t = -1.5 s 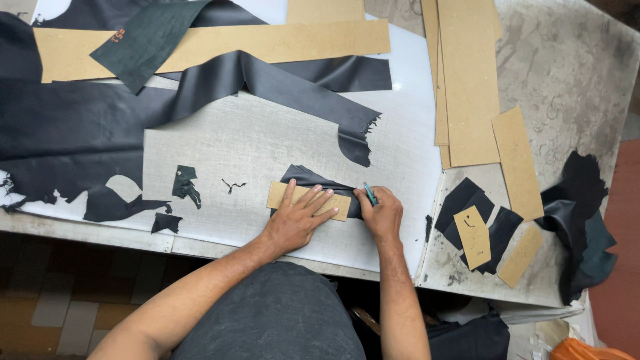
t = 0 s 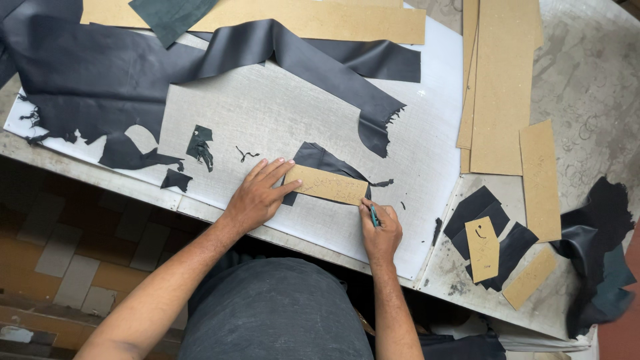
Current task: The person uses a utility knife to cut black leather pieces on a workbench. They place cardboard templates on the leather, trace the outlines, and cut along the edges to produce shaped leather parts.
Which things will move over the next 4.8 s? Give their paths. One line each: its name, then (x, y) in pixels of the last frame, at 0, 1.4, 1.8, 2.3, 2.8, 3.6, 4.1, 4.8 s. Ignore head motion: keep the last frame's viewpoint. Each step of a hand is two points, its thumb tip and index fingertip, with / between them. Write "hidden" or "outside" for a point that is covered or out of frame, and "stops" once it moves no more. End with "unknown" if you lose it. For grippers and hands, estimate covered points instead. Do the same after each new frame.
teal utility knife: (374, 216) (365, 188) (346, 206) (261, 195) (243, 177) (330, 229) (383, 261) (477, 229)
small rectangular cardboard template: (326, 185) (326, 185) (326, 185) (326, 185) (326, 185) (326, 185) (353, 216) (504, 238)
small black leather piece: (328, 170) (328, 170) (328, 170) hidden hidden hidden (370, 222) (462, 227)
tapered black leather offcut: hidden (318, 146) (318, 146) (318, 146) (318, 146) (318, 146) (318, 146) (243, 251)
left hand: (282, 191)/(299, 181) (315, 203)/(325, 193) (313, 198)/(345, 182) (333, 184)/(342, 188) (330, 178)/(334, 175) (327, 174)/(339, 176) (350, 227)/(346, 215) (240, 257)/(227, 241)
right hand: (362, 207)/(364, 202) (364, 204)/(369, 191) (345, 219)/(351, 207) (284, 217)/(287, 204) (263, 209)/(269, 192) (384, 216)/(375, 202) (342, 245)/(354, 231) (456, 216)/(475, 206)

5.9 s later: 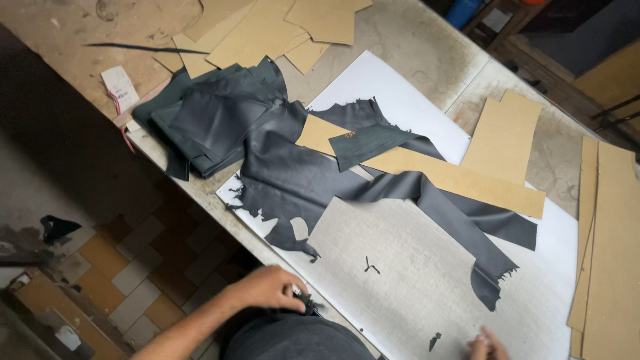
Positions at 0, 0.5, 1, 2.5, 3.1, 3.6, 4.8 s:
long cardboard strip template: (420, 168) (420, 168) (420, 168) (420, 168) (420, 168) (407, 163) outside
large black leather hide: (310, 175) (307, 147) (235, 151) (319, 193) (338, 195) (328, 163) (328, 163)
left hand: (299, 294)/(302, 288) (252, 116)/(247, 117) (281, 55)/(279, 39) (274, 199)/(269, 180) (366, 184)/(371, 159) (370, 171)/(369, 159) unknown
right hand: (478, 321)/(478, 316) (454, 248)/(472, 248) (456, 353)/(459, 339) outside (470, 301)/(482, 292) (436, 187)/(453, 165) outside

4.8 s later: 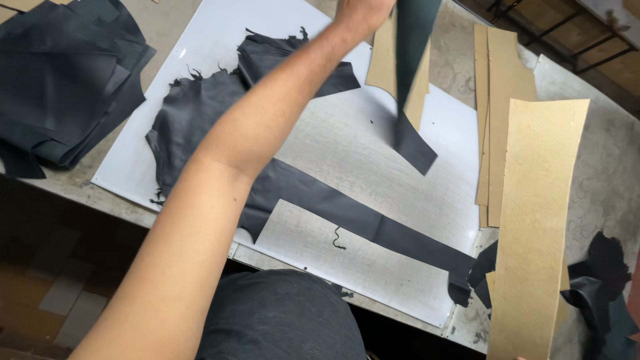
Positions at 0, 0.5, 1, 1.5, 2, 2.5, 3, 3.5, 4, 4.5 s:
long cardboard strip template: (533, 250) (359, 233) (312, 237) (283, 215) (281, 206) (290, 208) (299, 203) stops
large black leather hide: (210, 135) (219, 182) (199, 185) (186, 140) (185, 129) (169, 136) (181, 129) (183, 127) (195, 127) (193, 129)
right hand: (496, 323)/(508, 315) (427, 281)/(432, 265) (305, 231)/(298, 212) (192, 182)/(182, 157) (190, 178)/(178, 156) (189, 178)/(182, 158) (185, 171)/(171, 148) (182, 171)/(168, 147) stops

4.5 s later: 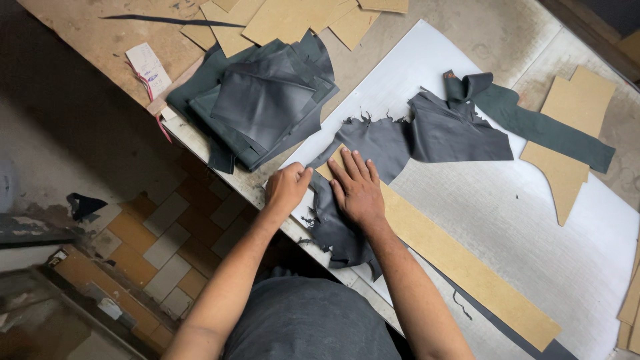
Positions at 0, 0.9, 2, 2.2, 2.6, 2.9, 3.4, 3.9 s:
long cardboard strip template: (434, 245) (435, 247) (413, 234) (404, 235) (405, 229) (404, 226) (398, 226) (394, 220)
large black leather hide: (362, 150) (379, 159) (357, 151) (362, 153) stops
left hand: (313, 169)/(304, 181) (321, 178)/(323, 167) (320, 182)/(307, 154) (321, 182)/(308, 155) (322, 180)/(309, 154) (321, 178)/(305, 153) (316, 182)/(304, 162) (313, 181)/(301, 160)
right hand: (334, 183)/(332, 159) (363, 208)/(365, 195) (532, 346)/(542, 351) (506, 345)/(516, 338) (499, 341)/(517, 341) (502, 339)/(516, 337) (503, 348)/(514, 343) (509, 347)/(520, 342)

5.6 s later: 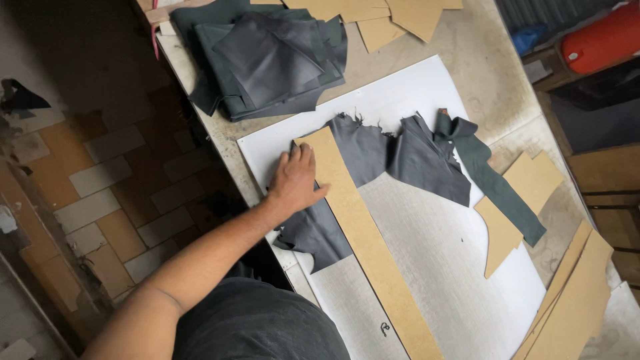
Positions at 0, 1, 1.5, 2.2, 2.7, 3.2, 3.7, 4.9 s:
teal utility knife: hidden (320, 119) (342, 104) (317, 121) (348, 92) (333, 125) (391, 202) hidden
left hand: (326, 188)/(308, 147) (338, 190)/(318, 144) (337, 190)/(319, 142) (340, 188)/(323, 141) (337, 187)/(322, 136) (329, 191)/(319, 126) (330, 189)/(321, 128) (330, 110)/(341, 137)

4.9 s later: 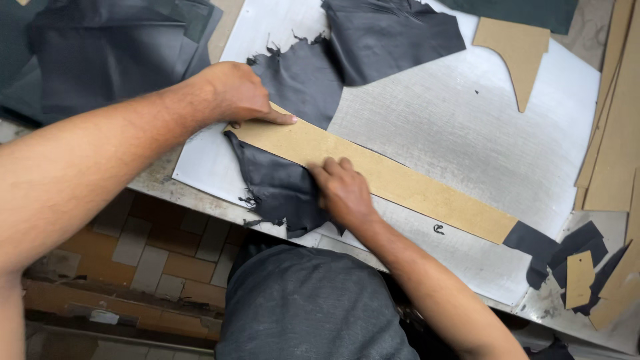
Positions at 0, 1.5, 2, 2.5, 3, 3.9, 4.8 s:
teal utility knife: hidden (398, 170) (531, 256) (502, 275) (543, 302) (539, 237) (539, 237)
long cardboard strip template: (372, 174) (372, 174) (372, 174) (372, 174) (376, 177) (395, 115) (395, 115)
long cut black leather strip: hidden hidden hidden hidden (419, 214) (377, 185) (400, 200)
L-shaped black leather offcut: hidden hidden hidden (548, 271) (535, 264) (571, 277) (571, 277)
left hand: (253, 111)/(291, 125) (371, 240)/(380, 199) (434, 250)/(438, 216) (491, 263)/(510, 247) (417, 215)/(408, 161) (302, 188)/(305, 170) (272, 146)/(256, 130)
right hand: (330, 188)/(313, 165) (409, 183)/(401, 163) (532, 257)/(539, 246) (503, 277)/(508, 267) (544, 286)/(548, 287) (491, 236)/(498, 237) (506, 246)/(526, 245)

